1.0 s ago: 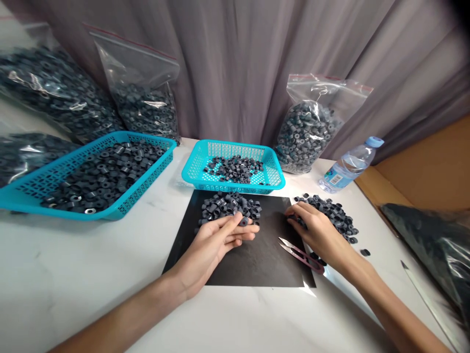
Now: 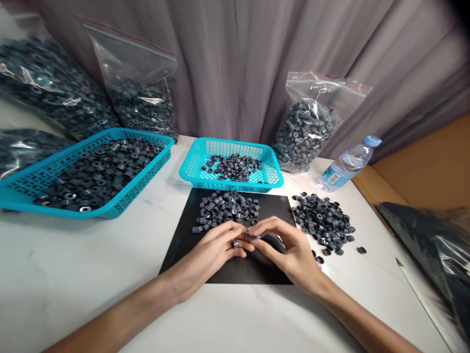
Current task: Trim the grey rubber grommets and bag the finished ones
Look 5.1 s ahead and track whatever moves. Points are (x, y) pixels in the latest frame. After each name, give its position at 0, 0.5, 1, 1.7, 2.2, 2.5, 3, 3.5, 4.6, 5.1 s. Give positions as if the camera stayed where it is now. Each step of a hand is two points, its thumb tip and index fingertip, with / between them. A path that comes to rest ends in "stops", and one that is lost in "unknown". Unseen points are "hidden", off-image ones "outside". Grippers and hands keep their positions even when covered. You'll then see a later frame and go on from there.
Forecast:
handful of grey rubber grommets: (236, 243) (241, 239) (240, 243) (235, 246) (239, 245) (237, 243) (234, 246) (236, 246) (231, 235) hidden
grey rubber grommet: hidden hidden hidden hidden hidden (255, 224) (258, 225) (251, 234) (254, 237) (257, 237)
left hand: (244, 228)/(250, 233) (243, 234)/(254, 232) (242, 233)/(255, 235) (241, 231)/(254, 235) (238, 229)/(255, 239) (243, 227)/(253, 239) (239, 231)/(253, 241) (241, 226)/(258, 243) (244, 230)/(253, 235) (253, 248)/(260, 239)
right hand: (257, 241)/(254, 236) (260, 238)/(257, 234) (263, 233)/(257, 229) (262, 242)/(260, 227) (257, 247)/(251, 234) (264, 228)/(260, 219) (264, 226)/(263, 229) (257, 234)/(255, 241) (259, 234)/(258, 243) (262, 237)/(257, 249)

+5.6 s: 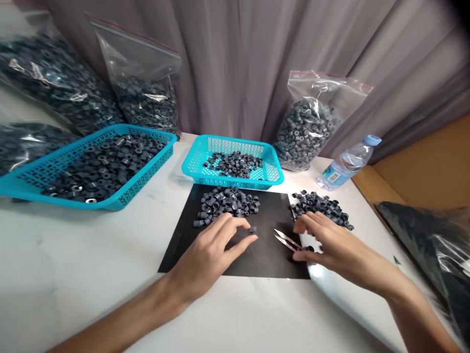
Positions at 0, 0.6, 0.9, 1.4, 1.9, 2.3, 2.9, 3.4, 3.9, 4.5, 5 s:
pink thread snips: (295, 246) (288, 220) (281, 243) (273, 245) stops
handful of grey rubber grommets: hidden (226, 232) (225, 234) (232, 237) (234, 240) (232, 238) (230, 240) (231, 238) (230, 240) (229, 243) (231, 244)
grey rubber grommet: (253, 230) (252, 234) (253, 237) (251, 240) (252, 242) (252, 237) (251, 238) (254, 236) stops
left hand: (243, 241)/(258, 240) (257, 237)/(244, 238) (254, 239)/(242, 241) (260, 241)/(243, 247) (257, 242)/(250, 247) (255, 239)/(250, 234) (251, 243)/(249, 240) (253, 238)/(255, 239) (253, 236)/(261, 235) (254, 237)/(261, 236) (253, 240)/(262, 239)
right hand: (292, 250)/(296, 237) (292, 225)/(290, 231) (276, 249)/(266, 225) (275, 250)/(262, 228) (277, 250)/(266, 228) (276, 251)/(270, 224) (276, 251)/(270, 224) (277, 249)/(275, 225) stops

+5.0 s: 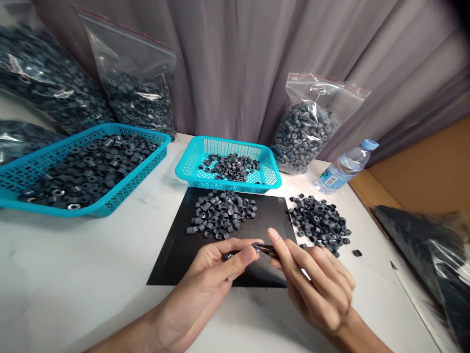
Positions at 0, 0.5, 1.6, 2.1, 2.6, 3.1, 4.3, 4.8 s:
pink thread snips: (275, 253) (275, 254) (275, 253) (289, 243) (276, 224) (273, 229) hidden hidden
handful of grey rubber grommets: (228, 256) (230, 257) (228, 256) (228, 254) (233, 251) (234, 249) (213, 239) (217, 248)
grey rubber grommet: hidden hidden hidden hidden hidden hidden (249, 216) (238, 231)
left hand: (251, 251)/(260, 249) (252, 250)/(261, 250) (253, 249)/(259, 249) (251, 246)/(257, 243) (242, 235)/(249, 242) (237, 227)/(256, 244) (225, 220)/(233, 230) (235, 225)/(245, 232)
right hand: (278, 258)/(276, 237) (279, 257)/(277, 239) (278, 257)/(274, 239) (294, 251)/(296, 233) (278, 230)/(275, 215) (276, 235)/(275, 222) (256, 215)/(254, 218) (243, 229)/(240, 227)

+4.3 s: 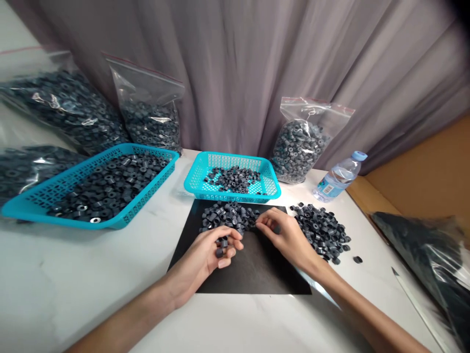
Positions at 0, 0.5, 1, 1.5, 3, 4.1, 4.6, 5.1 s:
handful of grey rubber grommets: (221, 246) (226, 254) (226, 257) (231, 252) (231, 253) (234, 247) (235, 249) (227, 243)
grey rubber grommet: (253, 225) (244, 239) (247, 241) hidden hidden hidden hidden hidden
left hand: (232, 229)/(239, 238) (241, 233)/(250, 239) (240, 236)/(248, 239) (239, 230)/(251, 243) (243, 233)/(251, 242) (241, 231)/(247, 236) (240, 234)/(252, 238) (233, 225)/(243, 234)
right hand: (259, 223)/(258, 226) (249, 236)/(246, 235) (260, 232)/(256, 231) (256, 242)/(248, 230) (248, 238)/(244, 240) (263, 235)/(264, 238) (257, 238)/(255, 231) (252, 235)/(250, 237)

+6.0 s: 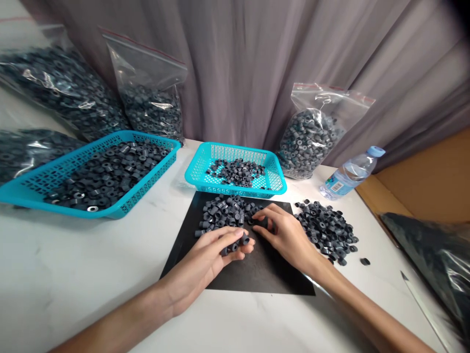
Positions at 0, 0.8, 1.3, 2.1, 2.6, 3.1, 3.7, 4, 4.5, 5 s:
handful of grey rubber grommets: (235, 244) (235, 249) (232, 251) (229, 250) (230, 250) (232, 247) (239, 246) (235, 249) (231, 245) (238, 255)
grey rubber grommet: hidden hidden hidden hidden hidden hidden hidden (262, 232) (255, 233) (252, 237)
left hand: (240, 231)/(248, 233) (240, 231)/(249, 236) (239, 235)/(246, 240) (239, 236)/(243, 246) (238, 231)/(244, 242) (240, 226)/(246, 238) (242, 227)/(250, 243) (243, 230)/(243, 243) (245, 228)/(242, 245) (249, 236)/(246, 256)
right hand: (257, 226)/(255, 222) (259, 235)/(256, 233) (253, 229)/(251, 232) (256, 219)/(253, 222) (251, 249)/(241, 249) (262, 240)/(253, 224) (261, 237)/(247, 217) (266, 237)/(261, 226) (260, 240)/(253, 234) (261, 243)/(251, 235)

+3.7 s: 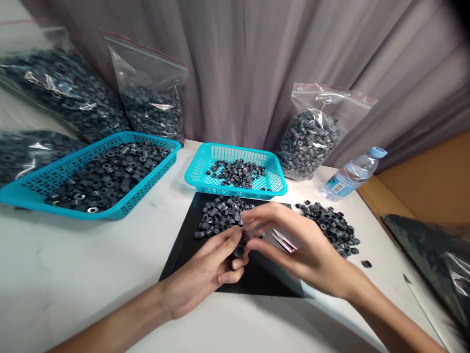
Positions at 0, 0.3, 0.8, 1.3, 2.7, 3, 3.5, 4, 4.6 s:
handful of grey rubber grommets: (239, 248) (235, 251) (230, 247) (237, 258) (236, 248) (232, 251) (230, 248) (228, 249) (228, 256)
grey rubber grommet: hidden (262, 233) (255, 235) (252, 239) hidden hidden hidden hidden hidden
left hand: (241, 229)/(249, 245) (243, 232)/(243, 245) (244, 230)/(242, 247) (249, 238)/(246, 259) (242, 228)/(248, 245) (240, 232)/(245, 243) (237, 235)/(243, 244) (235, 235)/(240, 245) (236, 240)/(240, 245)
right hand: (261, 240)/(246, 220) (266, 239)/(261, 228) (260, 242)/(253, 236) (261, 245)/(251, 237) (257, 240)/(251, 232) (245, 252)/(240, 245) (260, 261)/(254, 248) (284, 252)/(281, 259) (249, 238)/(239, 238)

